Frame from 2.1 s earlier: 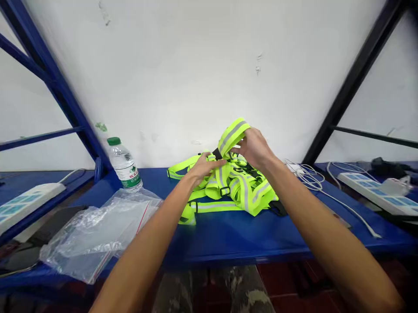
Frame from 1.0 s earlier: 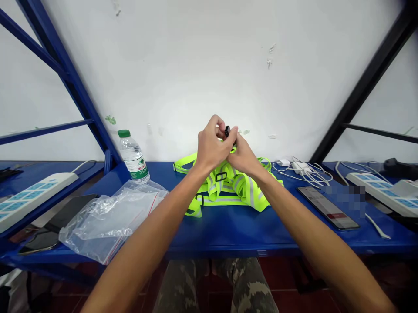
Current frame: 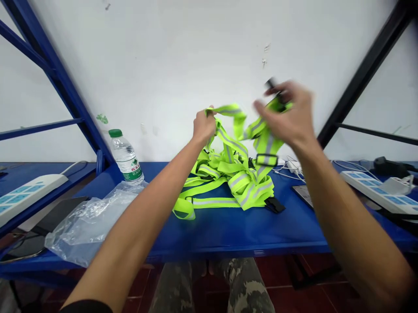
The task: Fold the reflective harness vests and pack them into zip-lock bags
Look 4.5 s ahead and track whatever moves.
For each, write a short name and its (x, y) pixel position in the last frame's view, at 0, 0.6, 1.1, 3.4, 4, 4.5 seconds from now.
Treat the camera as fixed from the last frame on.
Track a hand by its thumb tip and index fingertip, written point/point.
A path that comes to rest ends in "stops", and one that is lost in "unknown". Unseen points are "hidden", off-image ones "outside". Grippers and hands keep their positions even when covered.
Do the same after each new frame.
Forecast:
neon yellow reflective harness vest: (243, 135) (223, 127) (231, 144) (220, 162) (218, 157) (239, 155)
left hand: (214, 105)/(218, 114) (193, 75)/(193, 89) (200, 129)/(198, 130) (192, 136)/(191, 138) (207, 144)/(213, 140) unknown
right hand: (256, 101)/(264, 96) (247, 145)/(254, 129) (258, 124)/(259, 118) (260, 138)/(257, 138) (230, 138)/(228, 142) (262, 120)/(265, 112)

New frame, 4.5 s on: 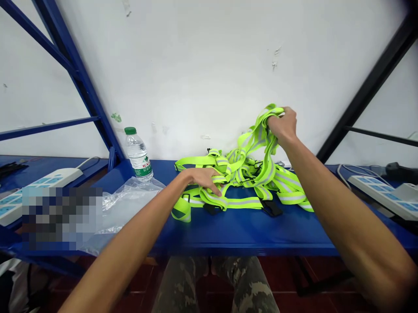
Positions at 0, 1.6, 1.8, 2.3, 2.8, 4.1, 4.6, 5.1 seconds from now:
neon yellow reflective harness vest: (247, 155) (251, 167) (241, 160) (242, 148) (242, 158) (229, 173) (226, 170) (238, 162)
right hand: (272, 120)/(274, 112) (239, 121)/(238, 123) (229, 134)/(232, 126) (263, 129)/(260, 129) (253, 98)/(247, 107) (234, 152)/(229, 135) (236, 155)/(237, 153) unknown

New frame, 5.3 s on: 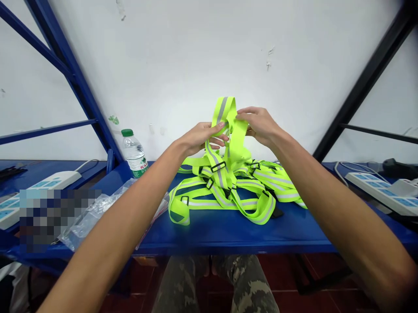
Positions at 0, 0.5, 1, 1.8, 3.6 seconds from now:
neon yellow reflective harness vest: (230, 161) (223, 161) (224, 161) (220, 162) (223, 165)
left hand: (229, 122)/(227, 133) (214, 112)/(212, 116) (200, 107)/(193, 119) (233, 95)/(229, 107) (216, 117)/(217, 106)
right hand: (235, 117)/(237, 111) (229, 144)/(236, 125) (248, 126)/(247, 129) unknown

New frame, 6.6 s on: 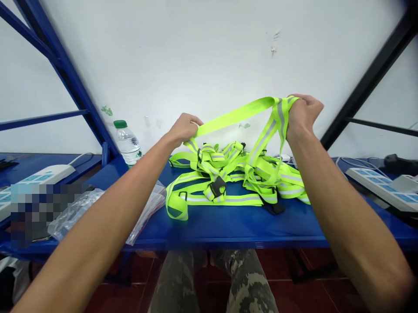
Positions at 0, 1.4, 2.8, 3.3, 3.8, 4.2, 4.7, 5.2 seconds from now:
neon yellow reflective harness vest: (255, 148) (237, 154) (216, 141) (214, 148) (216, 151) (224, 152) (227, 162) (221, 166)
left hand: (198, 133)/(204, 129) (240, 137)/(235, 122) (198, 107)/(196, 98) (203, 102)/(205, 96) (188, 117)/(190, 114) (187, 118)/(190, 116) (219, 182)/(214, 170) (200, 179)/(202, 181)
right hand: (291, 107)/(287, 98) (230, 102)/(230, 103) (277, 107)/(284, 102) (225, 169)/(229, 165) (253, 150)/(257, 147) (294, 112)/(287, 114) (235, 144)/(237, 120) (253, 186)/(238, 167)

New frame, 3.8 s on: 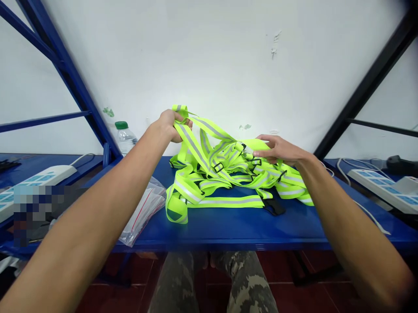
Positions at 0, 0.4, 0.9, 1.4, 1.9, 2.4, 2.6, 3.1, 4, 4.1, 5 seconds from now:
neon yellow reflective harness vest: (216, 152) (224, 153) (227, 163) (221, 167) (224, 149) (221, 153) (221, 151) (213, 159) (219, 163) stops
left hand: (188, 118)/(190, 115) (187, 119)/(190, 117) (219, 183)/(214, 171) (200, 180)/(202, 182) (201, 138)/(200, 138) (185, 145)/(195, 144) (184, 139)/(192, 139) (190, 127)/(183, 119) (213, 165)/(208, 160) (211, 165)/(208, 161) (210, 166)/(208, 164)
right hand: (252, 151)/(257, 148) (294, 113)/(287, 115) (235, 145)/(237, 121) (253, 187)/(238, 168) (259, 138)/(264, 125) (250, 147)/(259, 142) (265, 144)/(276, 140) (239, 151)/(243, 147) (232, 166)/(238, 157) (229, 168)/(236, 156) (232, 173)/(235, 170)

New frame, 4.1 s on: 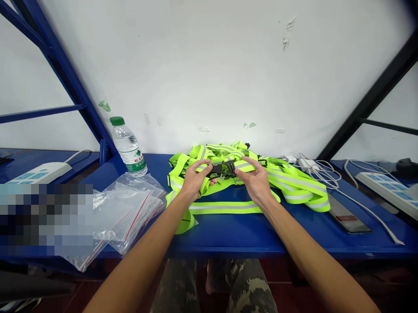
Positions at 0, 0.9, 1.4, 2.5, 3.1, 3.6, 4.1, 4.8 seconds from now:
neon yellow reflective harness vest: (222, 163) (221, 165) (220, 166) (224, 166) (218, 160) (212, 152) (231, 122) (246, 115)
left hand: (214, 166)/(211, 161) (213, 167)/(210, 165) (219, 166)/(224, 173) (223, 166)/(222, 157) (217, 137)/(218, 122) (211, 121)/(204, 107) (223, 84)/(213, 65) (252, 44)/(256, 15)
right hand: (234, 170)/(241, 157) (237, 175)/(240, 172) (227, 182)/(227, 177) (232, 193)/(223, 188) (229, 152)/(226, 141) (223, 162)/(224, 149) (259, 102)/(269, 84) (291, 26)/(274, 45)

